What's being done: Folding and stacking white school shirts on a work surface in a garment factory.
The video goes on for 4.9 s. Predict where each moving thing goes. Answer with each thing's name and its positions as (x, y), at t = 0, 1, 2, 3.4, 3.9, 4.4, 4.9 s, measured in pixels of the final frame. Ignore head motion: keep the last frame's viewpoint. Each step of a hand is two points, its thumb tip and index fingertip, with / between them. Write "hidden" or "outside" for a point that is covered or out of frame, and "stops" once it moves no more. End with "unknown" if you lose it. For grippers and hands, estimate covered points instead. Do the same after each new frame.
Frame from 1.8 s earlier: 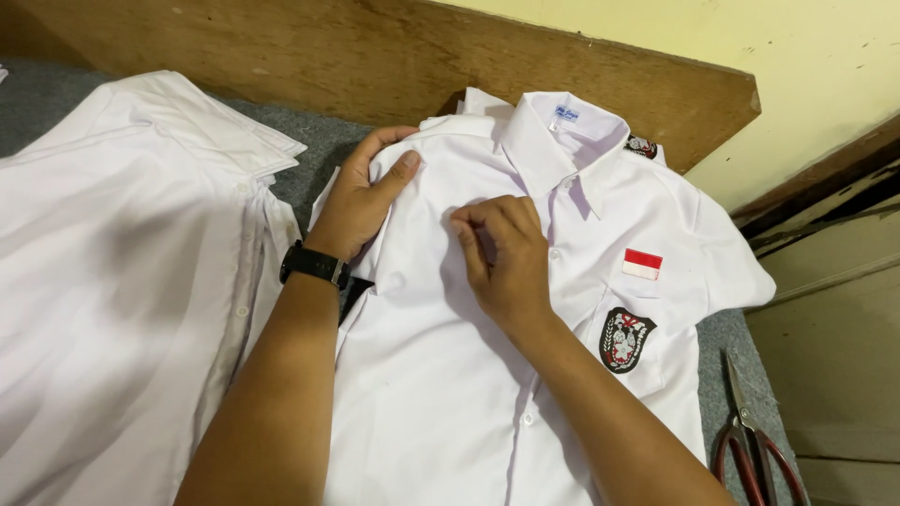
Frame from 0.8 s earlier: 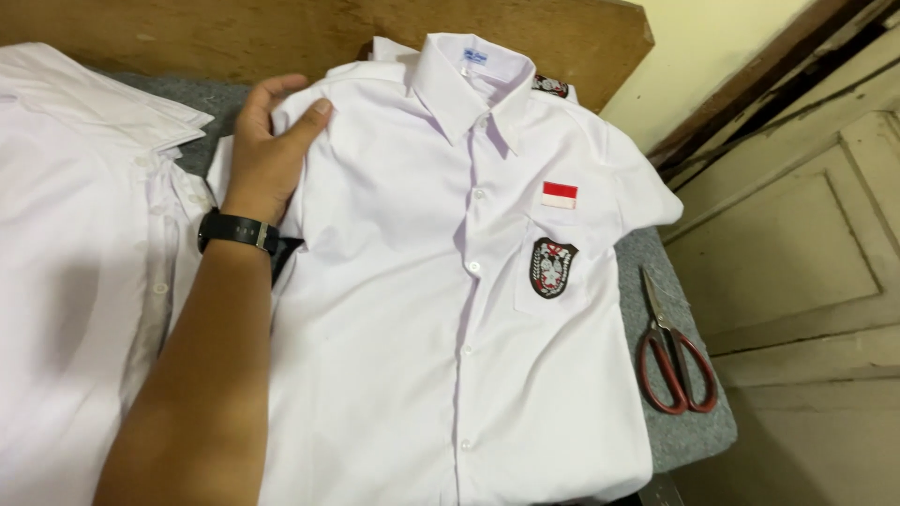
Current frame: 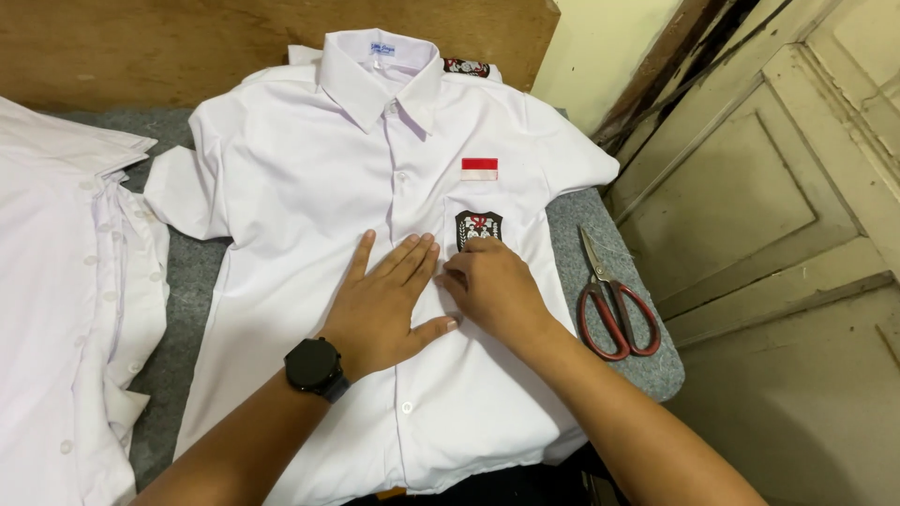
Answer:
left hand: (453, 319)/(435, 251) (427, 275)/(440, 256) (422, 257)/(423, 265) (449, 304)/(445, 260) (458, 282)/(426, 226) stops
right hand: (448, 280)/(449, 272) (466, 248)/(462, 261) (521, 399)/(475, 367) (670, 253)/(672, 248) (551, 273)/(555, 242) (458, 243)/(456, 252) (472, 231)/(474, 241)

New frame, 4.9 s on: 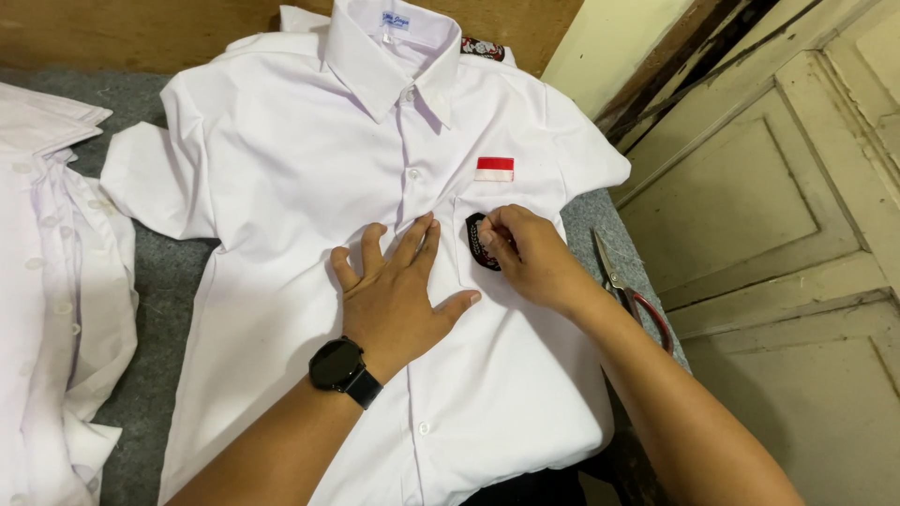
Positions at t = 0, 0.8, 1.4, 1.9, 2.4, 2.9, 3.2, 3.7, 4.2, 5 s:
red-handled scissors: (626, 295) (626, 295) (626, 295) (626, 291) (631, 288) (534, 267) (527, 265) (526, 267) (522, 270) (656, 302)
left hand: (475, 292)/(433, 226) (445, 247)/(439, 252) (437, 230)/(436, 251) (437, 238)/(438, 250) (434, 237)/(430, 251) (438, 237)/(436, 250) (436, 234)/(435, 249) (439, 235)/(434, 250) (437, 237)/(433, 254) (444, 234)/(454, 235)
right hand: (487, 234)/(488, 244) (496, 255)/(485, 241) (642, 324)/(645, 303) (623, 333)/(641, 285) (620, 322)/(636, 261) (521, 299)/(532, 242) (519, 296)/(527, 240) (547, 290)/(519, 241) (536, 289)/(524, 241) (645, 331)/(659, 300)

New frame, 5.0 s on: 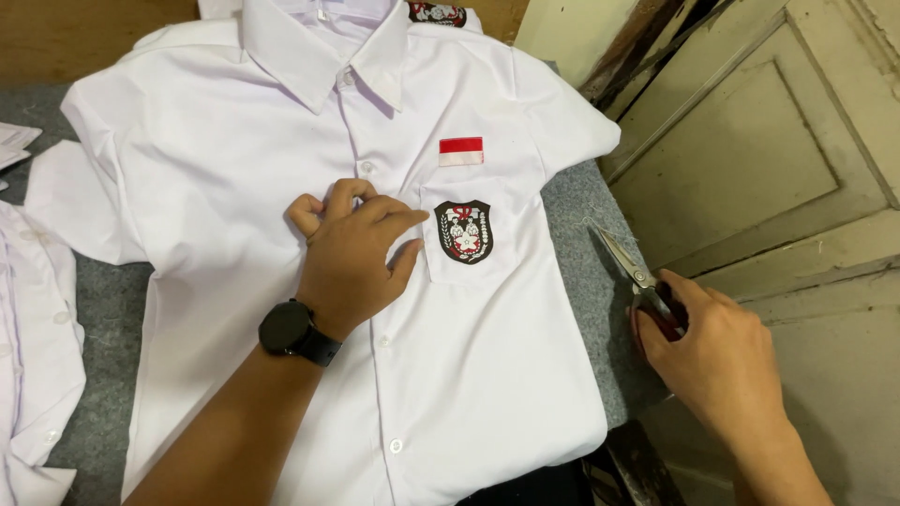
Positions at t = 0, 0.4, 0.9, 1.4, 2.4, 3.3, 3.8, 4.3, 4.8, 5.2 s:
white school shirt with flag and badge: (361, 264) (361, 264) (361, 264) (361, 264) (361, 264) (372, 286) (364, 281) (361, 300) (378, 345) (385, 328)
red-handled scissors: (647, 288) (619, 296) (603, 272) (611, 276) (603, 277) (572, 187) (575, 205) (577, 223) stops
left hand: (406, 231)/(418, 231) (435, 254)/(419, 252) (460, 278)/(471, 229) (458, 278)/(460, 240) (457, 284)/(459, 234) (149, 266)/(130, 278) (27, 215)/(32, 210) (90, 424)/(122, 456) outside (128, 291)/(96, 263)
right hand: (638, 319)/(654, 282) (613, 318)/(626, 294) (597, 288)/(613, 278) (462, 205)/(449, 196) (590, 300)/(633, 256) (537, 200)/(560, 176) (575, 156)/(567, 166) (557, 276)/(549, 276) (596, 389)/(612, 325) (547, 282)/(561, 225)

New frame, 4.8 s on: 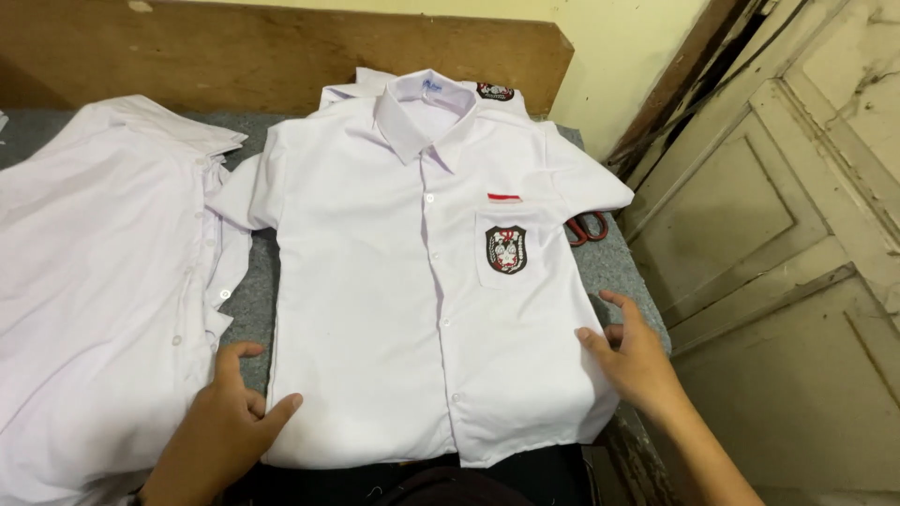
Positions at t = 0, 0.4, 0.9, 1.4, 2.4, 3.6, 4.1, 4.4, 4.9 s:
white school shirt with flag and badge: (429, 281) (436, 267) (429, 240) (431, 228) (433, 252) stops
left hand: (296, 402)/(259, 355) (310, 194)/(296, 180) (405, 73)/(408, 89) (409, 53)/(397, 88) (317, 157)/(312, 146) (304, 93)/(298, 108) (345, 106)/(342, 107) (349, 86)/(348, 90) (363, 102)/(361, 108)
right hand: (583, 330)/(601, 294) (551, 245)/(565, 213) (450, 80)/(449, 93) (460, 45)/(463, 90) (544, 145)/(549, 133) (540, 137)/(549, 134) (502, 131)/(508, 122) (504, 120)/(503, 119) (493, 117)/(497, 124)

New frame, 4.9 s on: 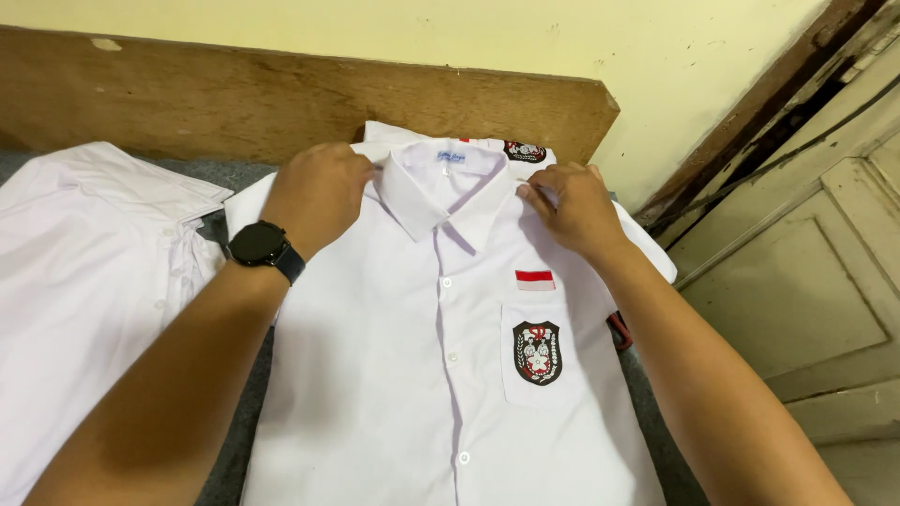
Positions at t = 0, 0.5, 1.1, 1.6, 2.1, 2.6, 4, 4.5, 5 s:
white school shirt with flag and badge: (447, 340) (449, 333) (449, 323) (451, 347) (441, 370) (449, 374) (455, 424) outside outside
left hand: (370, 173)/(367, 177) (379, 173)/(369, 163) (375, 172)/(368, 164) (279, 318)/(256, 366) (261, 309)/(239, 341) (279, 424)/(239, 381) (209, 484)/(227, 441) (33, 459)/(26, 445) outside
right hand: (523, 190)/(527, 196) (512, 183)/(510, 176) (531, 199)/(523, 190) (591, 308)/(610, 339) (608, 326)/(607, 350) (604, 374)/(605, 367) (683, 415)/(685, 391) (700, 430)/(790, 389) outside

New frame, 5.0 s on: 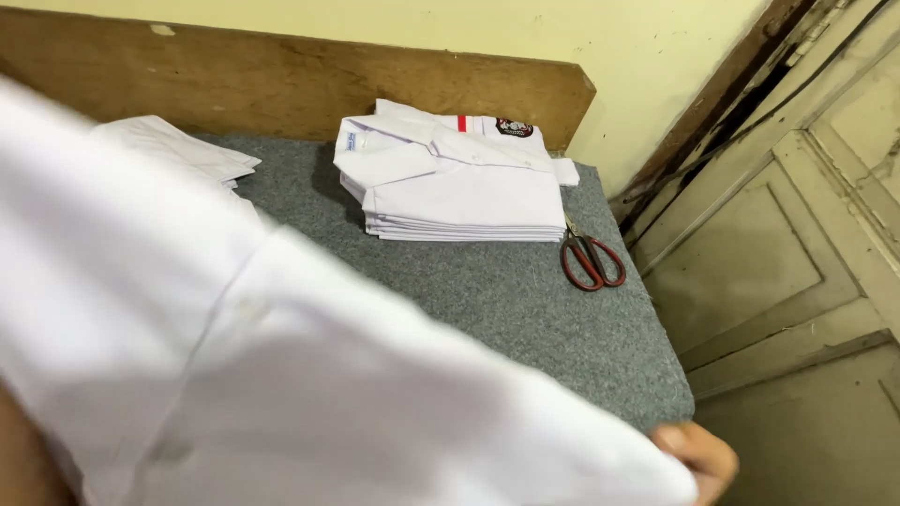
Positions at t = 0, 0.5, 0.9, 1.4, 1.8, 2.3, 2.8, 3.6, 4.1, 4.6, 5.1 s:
white school shirt with flag and badge: (267, 379) (410, 332) (414, 323) (410, 332) (390, 334) (387, 293) (382, 308) (381, 305) (381, 308) (380, 306) (400, 310)
left hand: (107, 112)/(100, 105) (445, 156)/(460, 153) (356, 177)/(344, 144) (316, 290)/(273, 291) (291, 279)/(238, 237) (293, 170)/(290, 168) (295, 223)/(285, 220) (293, 233)/(300, 240) (302, 269)/(309, 233) (298, 261)/(309, 233) (303, 262)/(309, 236)
right hand: (508, 458)/(613, 396) (509, 452)/(554, 408) (536, 429)/(571, 369) (482, 278)/(503, 274) (476, 276)/(494, 266) (478, 214)/(474, 218) (402, 289)/(395, 256) (335, 320)/(301, 276) (316, 318)/(328, 310) (282, 321)/(287, 300) (515, 267)/(517, 263)

